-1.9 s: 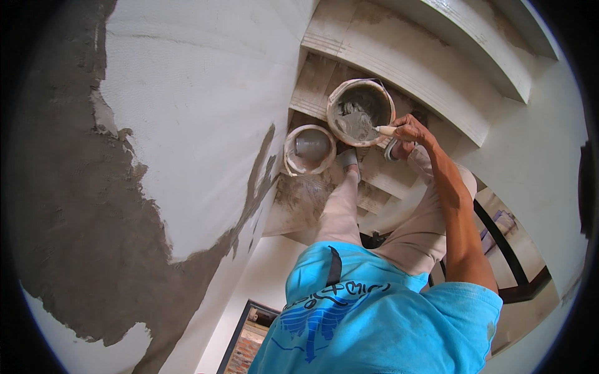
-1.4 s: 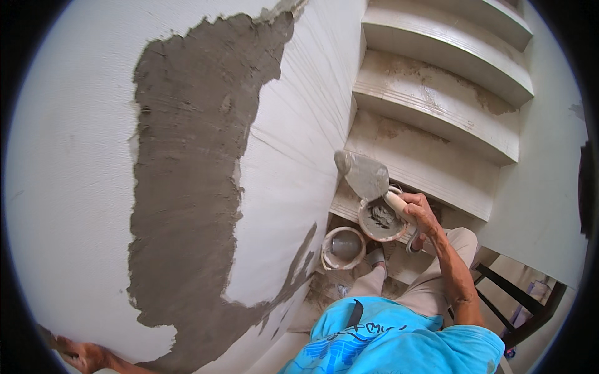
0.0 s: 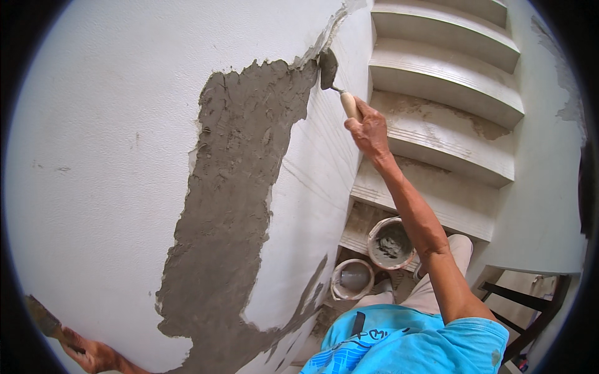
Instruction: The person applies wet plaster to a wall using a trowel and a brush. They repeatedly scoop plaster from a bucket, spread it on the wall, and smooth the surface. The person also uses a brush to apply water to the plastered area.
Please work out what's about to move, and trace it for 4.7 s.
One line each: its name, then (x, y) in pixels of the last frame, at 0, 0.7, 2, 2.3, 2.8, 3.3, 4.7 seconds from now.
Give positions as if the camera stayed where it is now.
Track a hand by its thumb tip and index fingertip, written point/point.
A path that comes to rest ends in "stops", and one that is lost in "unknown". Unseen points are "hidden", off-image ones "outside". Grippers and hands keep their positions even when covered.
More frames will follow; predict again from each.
pointed trowel with wooden handle: (336, 86) (327, 107) (340, 81) (330, 83) (336, 94) (327, 122) (313, 112)
right hand: (351, 121)/(356, 96) (350, 148)/(353, 113) (356, 114)/(359, 88) (345, 122)/(347, 92) (352, 136)/(357, 105) (350, 166)/(353, 132) (340, 160)/(339, 125)

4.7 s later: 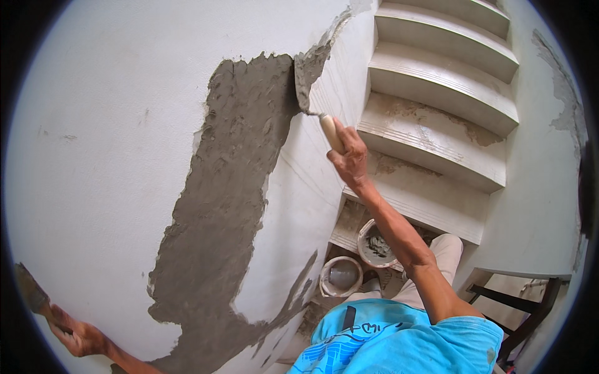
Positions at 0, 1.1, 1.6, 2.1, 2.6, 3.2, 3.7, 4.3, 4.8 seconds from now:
pointed trowel with wooden handle: (311, 108) (321, 122) (313, 125) (308, 125) (310, 120) (299, 159) (292, 181) (286, 192) (285, 179)
right hand: (335, 155)/(336, 121) (343, 166)/(346, 132) (339, 167)/(339, 134) (335, 167)/(335, 134) (339, 162)/(337, 130) (330, 197)/(328, 166) (329, 214)/(321, 188) (320, 219)/(316, 206) (314, 213)/(313, 200)

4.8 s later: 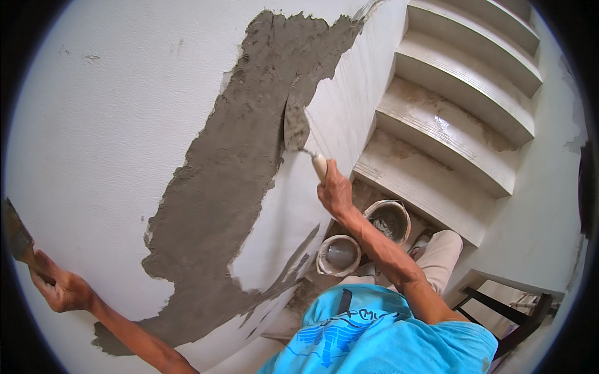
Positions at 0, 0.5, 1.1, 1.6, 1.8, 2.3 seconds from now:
pointed trowel with wooden handle: (301, 143) (295, 147) (295, 173) (282, 190) (306, 169) (284, 163)
paintbrush with wooden handle: (23, 246) (22, 245) (23, 244) (23, 233) (23, 232) (24, 226)
left hand: (42, 255)/(35, 252) (43, 254)/(36, 252) (43, 254)/(35, 249) (45, 250)/(37, 244) (43, 248)/(38, 242) (46, 246)/(40, 240)
right hand: (326, 182)/(327, 167) (317, 190)/(322, 174) (322, 210)/(324, 194) (309, 229)/(309, 210) (323, 209)/(326, 192) (313, 193)/(313, 179)

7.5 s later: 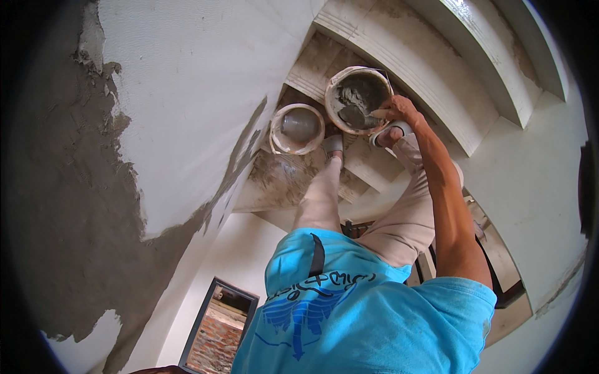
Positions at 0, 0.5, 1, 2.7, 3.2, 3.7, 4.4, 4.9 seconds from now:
pointed trowel with wooden handle: (363, 116) (378, 115) outside hidden hidden hidden (433, 19) (415, 62)
paintbrush with wooden handle: hidden hidden hidden hidden hidden hidden (159, 241) (265, 153)
right hand: (383, 114)/(382, 110) (410, 141)/(398, 125) (469, 52)/outside unknown

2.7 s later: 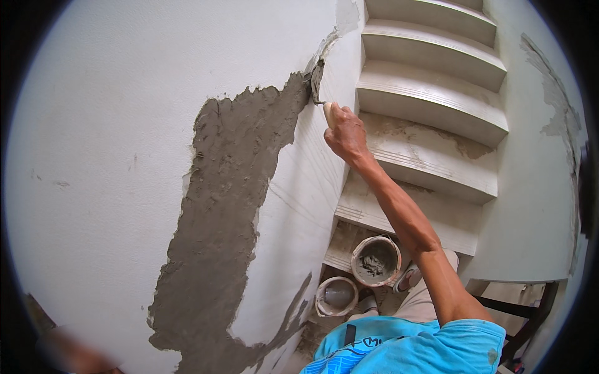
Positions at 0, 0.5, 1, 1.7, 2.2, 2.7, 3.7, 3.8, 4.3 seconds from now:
pointed trowel with wooden handle: (320, 95) (329, 86) (318, 110) (383, 191) (390, 219) (412, 229) (431, 233) (430, 231) (407, 233)
paintbrush with wooden handle: hidden hidden hidden (241, 330) (313, 306) (320, 311) (321, 309) (318, 309) (324, 295)
right hand: (334, 129)/(336, 115) (347, 115)/(348, 92) (337, 153)/(337, 123) (398, 225)/(393, 206) (406, 250)/(401, 235) (416, 256)/(414, 247) (426, 264)/(427, 253) (426, 264)/(426, 252) (413, 258)/(412, 252)

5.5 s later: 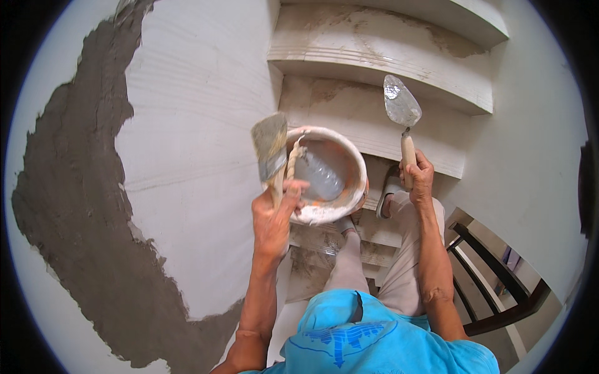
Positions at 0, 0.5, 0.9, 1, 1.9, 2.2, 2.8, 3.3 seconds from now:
pointed trowel with wooden handle: (405, 120) (418, 119) (417, 117) (417, 117) (408, 121) (405, 118) stops
paintbrush with wooden handle: (272, 161) (330, 77) (307, 87) (320, 100) (334, 123) (338, 129) (328, 123) outside
white water bucket: (318, 175) (357, 116) stops
left hand: (296, 185)/(302, 185) (345, 101)/(346, 106) (311, 106)/(304, 108) (320, 122)/(314, 123) (328, 134)/(329, 129) (334, 133)/(333, 127) (305, 129)/(302, 126) outside
right hand: (407, 165)/(405, 148) (416, 164)/(414, 146) (417, 159)/(415, 143) (418, 158)/(415, 143) (410, 162)/(405, 146) stops

